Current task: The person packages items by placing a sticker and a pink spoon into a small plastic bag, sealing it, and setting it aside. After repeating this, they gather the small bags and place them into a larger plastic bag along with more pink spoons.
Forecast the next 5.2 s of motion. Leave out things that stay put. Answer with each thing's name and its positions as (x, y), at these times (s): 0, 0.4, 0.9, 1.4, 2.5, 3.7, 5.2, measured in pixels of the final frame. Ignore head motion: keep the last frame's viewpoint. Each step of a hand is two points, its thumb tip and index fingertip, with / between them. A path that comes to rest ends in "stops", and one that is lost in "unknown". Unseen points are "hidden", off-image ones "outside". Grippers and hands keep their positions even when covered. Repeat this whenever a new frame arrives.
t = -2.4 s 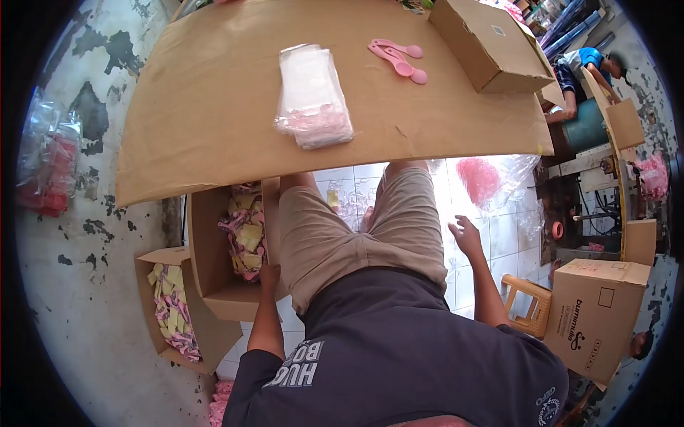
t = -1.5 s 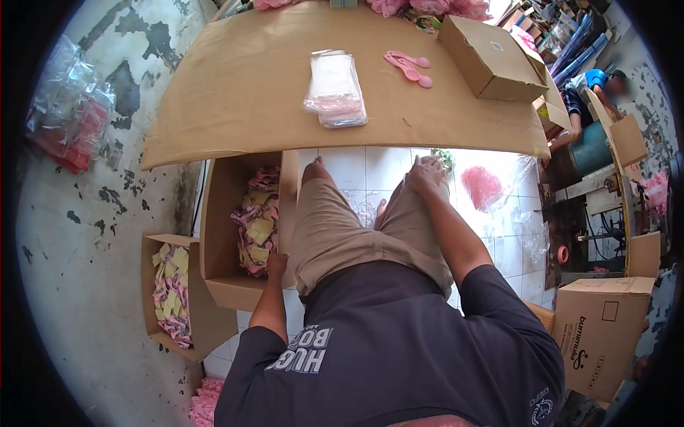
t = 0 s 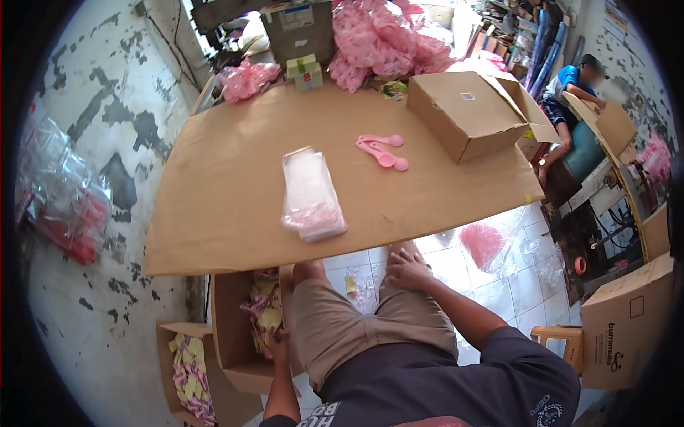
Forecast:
clear bag full of pink spoons: (411, 45) (411, 45) (411, 45) (411, 45) (439, 23) (196, 234) (220, 228)
left hand: (280, 329)/(269, 322) (186, 246)/(174, 234) (248, 149)/(239, 140) unknown
right hand: (388, 279)/(389, 266) (424, 335)/(411, 320) (524, 241)/(477, 225) (432, 47)/(429, 16) (473, 9)/(476, 6) (215, 254)/(207, 227) (370, 318)/(364, 310)

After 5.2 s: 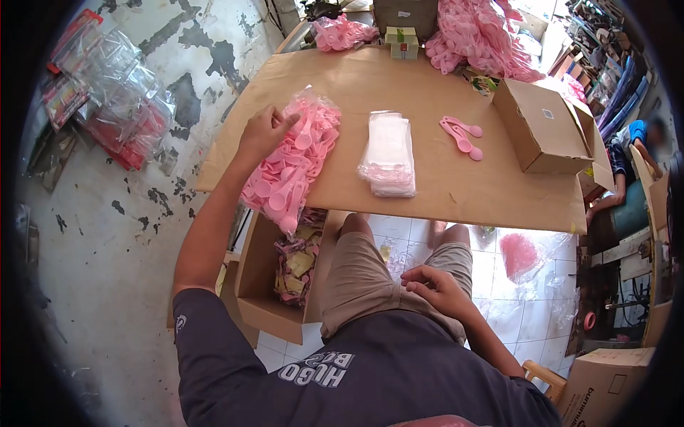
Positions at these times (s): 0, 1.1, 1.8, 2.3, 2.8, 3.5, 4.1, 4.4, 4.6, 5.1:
clear bag full of pink spoons: (293, 160) (307, 141) (309, 146) (311, 148) (311, 144) (313, 143) (299, 143) (303, 147) (306, 140) (320, 131)
left hand: (297, 113)/(278, 122) (285, 90)/(291, 107) (286, 95)/(294, 106) (290, 94)/(296, 107) (294, 92)/(294, 111) (308, 106)/(294, 116) (265, 108)/(259, 112) (254, 113)/(247, 114) (242, 107)/(236, 108) (272, 106)/(268, 107)
right hand: (410, 283)/(406, 275) (314, 123)/(314, 98) (291, 114)/(300, 96) (297, 104)/(304, 95) (305, 103)/(302, 101) (316, 97)/(315, 86) (326, 122)/(327, 105) (352, 108)/(352, 99) (361, 98)/(359, 91) (360, 92)/(361, 88)

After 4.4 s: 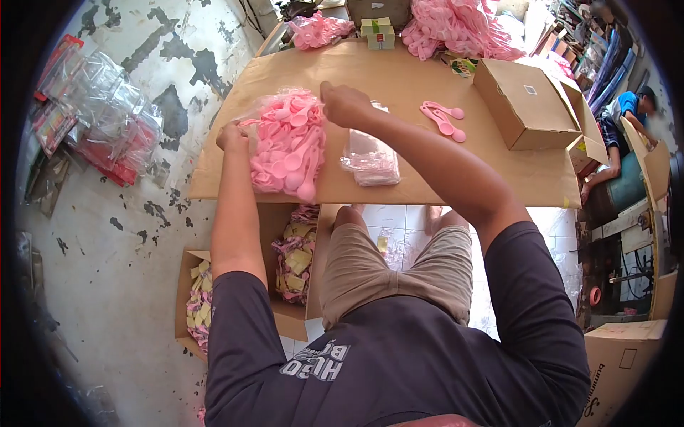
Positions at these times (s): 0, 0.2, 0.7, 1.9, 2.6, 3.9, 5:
clear bag full of pink spoons: (287, 145) (290, 138) (303, 128) (312, 108) (314, 111) (320, 113) (318, 115)
pair of pink plastic spoons: hidden hidden hidden hidden (315, 60) (334, 46) (321, 57)
left hand: (237, 117)/(231, 119) (226, 113)/(220, 114) (254, 109)/(251, 110) (278, 72)/(286, 70) (274, 70)/(278, 65) (277, 73)/(282, 75) (285, 73)/(290, 74)
right hand: (330, 103)/(329, 94) (339, 92)/(336, 85) (338, 86)/(339, 82) (338, 50)/(332, 54) (330, 72)/(329, 66) (350, 44)/(356, 39) (324, 74)/(318, 68)

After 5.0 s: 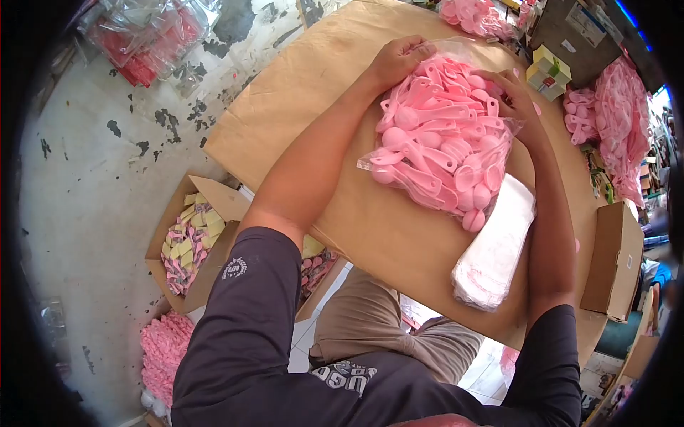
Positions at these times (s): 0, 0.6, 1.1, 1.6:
pink plastic spoon: (479, 82) (528, 58) (531, 81) (533, 82)
left hand: (432, 47)/(432, 50) (416, 43)/(425, 45) (417, 43)/(426, 46) (422, 47)/(430, 50)
right hand: (486, 90)/(482, 75) (531, 74)/(539, 75) (523, 76)/(525, 69) (483, 106)/(478, 79)

